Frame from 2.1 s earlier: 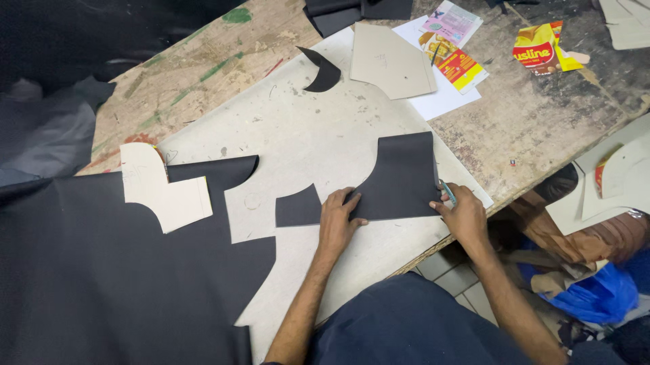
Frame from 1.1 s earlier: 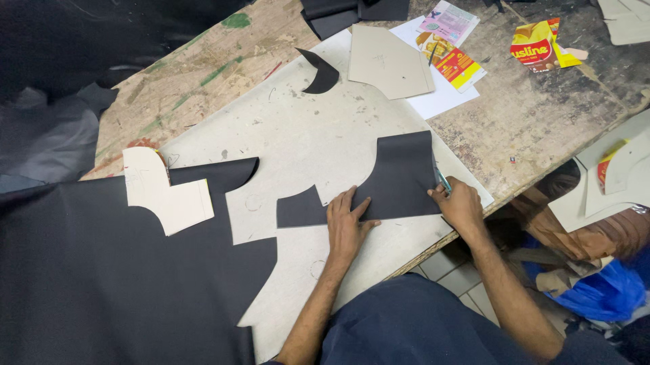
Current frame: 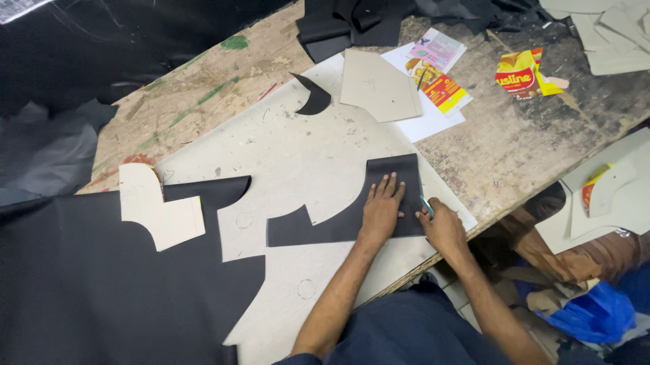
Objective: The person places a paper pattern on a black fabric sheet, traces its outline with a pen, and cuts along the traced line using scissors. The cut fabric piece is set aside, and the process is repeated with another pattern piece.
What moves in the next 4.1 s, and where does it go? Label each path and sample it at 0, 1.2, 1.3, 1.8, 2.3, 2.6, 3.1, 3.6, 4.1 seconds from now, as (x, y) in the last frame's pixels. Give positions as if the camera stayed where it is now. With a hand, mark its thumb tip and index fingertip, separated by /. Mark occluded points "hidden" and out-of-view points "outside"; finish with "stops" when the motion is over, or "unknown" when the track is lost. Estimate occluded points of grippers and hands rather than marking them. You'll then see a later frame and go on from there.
teal craft knife: (427, 207) (447, 91) (447, 87) (504, 79) (412, 181) (391, 198) (396, 196) (431, 223) (437, 233)
red and yellow tongue-shaped pattern: (439, 86) (440, 79) (439, 79) (481, 64) (390, 197) (383, 215) stops
black fabric piece with curved edge: (391, 193) (395, 180) stops
left hand: (399, 214)/(402, 183) (390, 216)/(404, 168) (385, 208)/(405, 166) (388, 211)/(404, 166) (386, 218)/(374, 200) (343, 239)/(328, 226) (347, 238)/(340, 213) (348, 240)/(348, 219) (345, 237)/(349, 223)
right hand: (418, 215)/(427, 212) (435, 113)/(455, 76) (436, 113)/(454, 79) (485, 88)/(490, 87) (412, 191)/(397, 180) (402, 193)/(382, 199) (406, 199)/(384, 203) (422, 228)/(418, 212) (423, 236)/(423, 220)

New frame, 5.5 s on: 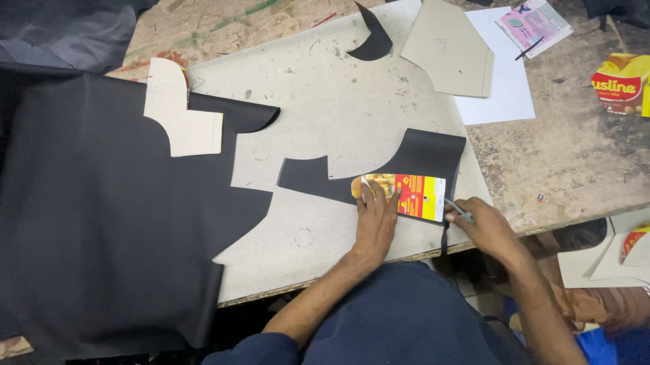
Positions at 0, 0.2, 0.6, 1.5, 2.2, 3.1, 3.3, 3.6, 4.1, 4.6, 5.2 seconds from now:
teal craft knife: (460, 212) (452, 184) (392, 171) (466, 180) (456, 180) (467, 264) (383, 235) (362, 199) (362, 190) (357, 201) (378, 205)
left hand: (386, 212)/(393, 186) (386, 220)/(396, 187) (392, 220)/(410, 189) (388, 225)/(415, 190) (388, 197)/(435, 186) (419, 197)/(435, 193) (440, 202)/(418, 193) (439, 206)/(426, 195) (436, 206)/(439, 197) (442, 207)/(435, 189) (423, 207)/(432, 199)
right hand: (451, 214)/(451, 207) (458, 191)/(452, 181) (397, 177)/(390, 165) (473, 189)/(457, 176) (448, 192)/(451, 185) (473, 269)/(472, 266) (386, 241)/(392, 228) (353, 197)/(359, 188) (355, 194)/(364, 187) (352, 205)/(355, 197) (387, 219)/(374, 208)

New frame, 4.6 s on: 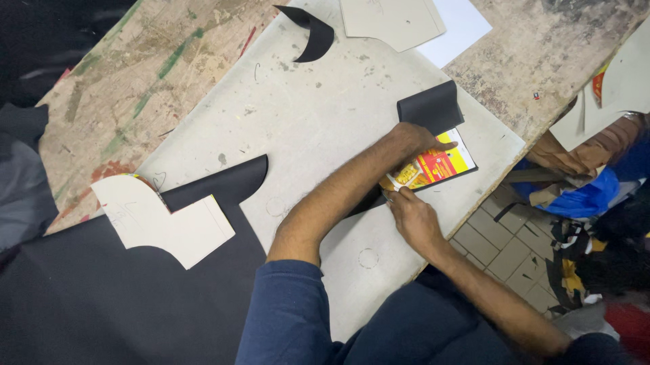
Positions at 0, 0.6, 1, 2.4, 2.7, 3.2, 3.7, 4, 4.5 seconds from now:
teal craft knife: (392, 195) (406, 185) (538, 138) (535, 104) (559, 59) (503, 112) (530, 39) outside outside
red and yellow tongue-shaped pattern: (432, 165) (439, 160) (441, 166) (516, 98) (539, 54) (561, 48) stops
black fabric piece with curved edge: (431, 108) (431, 108) (431, 108) (431, 108) (433, 115) (421, 92) (422, 94) (426, 90) (436, 118)
tongue-shaped black fabric cutout: hidden hidden hidden (584, 96) (572, 34) (629, 22) stops
left hand: (457, 152)/(433, 138) (439, 161)/(438, 149) (409, 160)/(441, 148) (376, 191)/(372, 158) (420, 133)/(376, 114) (391, 99)/(368, 82) (409, 117)/(389, 118) (415, 129)/(402, 131) (441, 163)/(430, 161)
right hand: (391, 202)/(388, 192) (422, 192)/(404, 190) (512, 161)/(486, 156) (520, 110)/(524, 94) (543, 78)/(574, 44) (493, 113)/(493, 99) (519, 44)/(529, 28) outside outside

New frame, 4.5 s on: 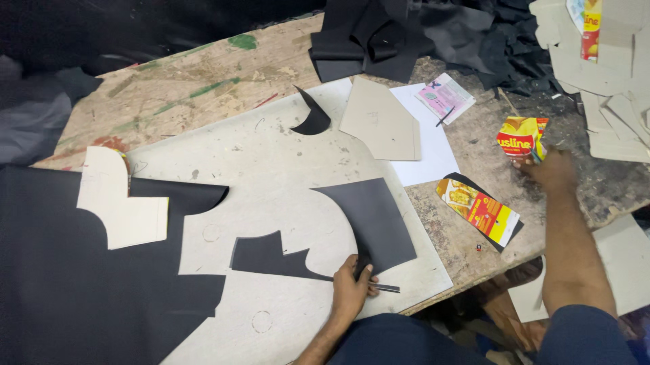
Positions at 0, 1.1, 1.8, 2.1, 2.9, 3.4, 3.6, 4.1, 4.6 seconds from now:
teal craft knife: (536, 155) (352, 243) (412, 270) (409, 271) (414, 286) stops
angular pattern, Mousline print with beige back: (522, 138) (376, 218) (377, 226) (377, 224) (376, 227) (381, 231) stops
black fabric piece with curved edge: (377, 223) (363, 193) stops
left hand: (370, 265)/(365, 260) (341, 248)/(336, 234) (365, 272)/(362, 253) (362, 267)/(362, 252) (359, 269)/(358, 250) (354, 273)/(352, 255) (354, 273)/(351, 254) stops
right hand: (510, 165)/(549, 142) (359, 247)/(371, 224) (405, 268)/(412, 242) (401, 271)/(408, 244) (396, 275)/(400, 250) (400, 286)/(403, 259) stops

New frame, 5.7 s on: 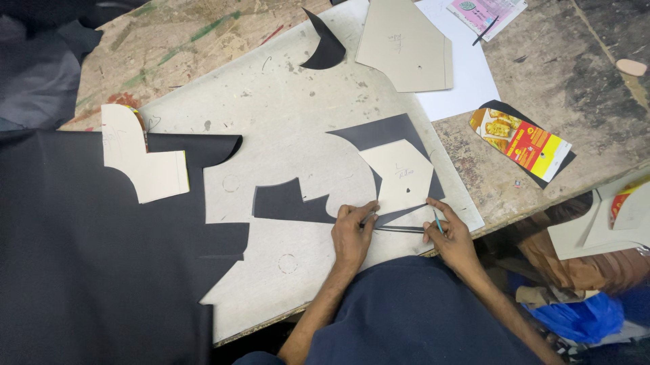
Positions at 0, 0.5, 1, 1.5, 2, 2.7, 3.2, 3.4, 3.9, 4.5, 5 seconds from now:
teal craft knife: (440, 226) (439, 228) (439, 230) (436, 230) (437, 233) (443, 228) (434, 214) (429, 206) stops
angular pattern, Mousline print with beige back: (402, 174) (401, 175) (401, 176) (401, 175) (400, 174) (399, 173) (397, 153) stops
left hand: (376, 218)/(375, 202) (374, 218)/(374, 203) (375, 218)/(374, 201) (374, 214)/(374, 195) (375, 167)/(367, 139) (380, 160)/(368, 146) (365, 134)/(364, 124) (365, 136)/(366, 128) (348, 133)/(350, 122) (385, 152)/(366, 120) (371, 135)/(364, 123)
right hand: (424, 226)/(427, 201) (423, 229)/(427, 203) (424, 228)/(427, 203) (420, 232)/(426, 203) (423, 223)/(425, 200) (433, 214)/(427, 197) (417, 202)/(420, 178) stops

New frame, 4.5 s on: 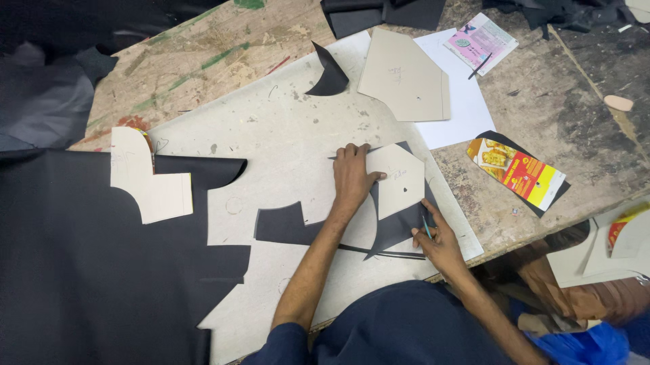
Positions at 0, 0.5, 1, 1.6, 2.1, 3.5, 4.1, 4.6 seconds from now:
teal craft knife: (428, 229) (427, 228) (429, 226) (466, 213) (445, 227) (446, 234) (433, 232) (435, 233)
angular pattern, Mousline print with beige back: (398, 178) (396, 179) (395, 176) (400, 194) stops
black fabric piece with curved edge: (396, 226) (396, 226) (396, 226) (387, 157) stops
left hand: (385, 178)/(367, 147) (372, 161)/(365, 150) (367, 161)/(369, 148) (372, 175)/(375, 165) (372, 173)/(376, 165) (374, 178)/(378, 170) stops
right hand: (413, 232)/(422, 201) (413, 231)/(422, 200) (415, 231)/(421, 201) (452, 215)/(445, 202) (436, 232)/(429, 210) (440, 239)/(428, 222) (441, 238)/(422, 219) (440, 241)/(422, 220)

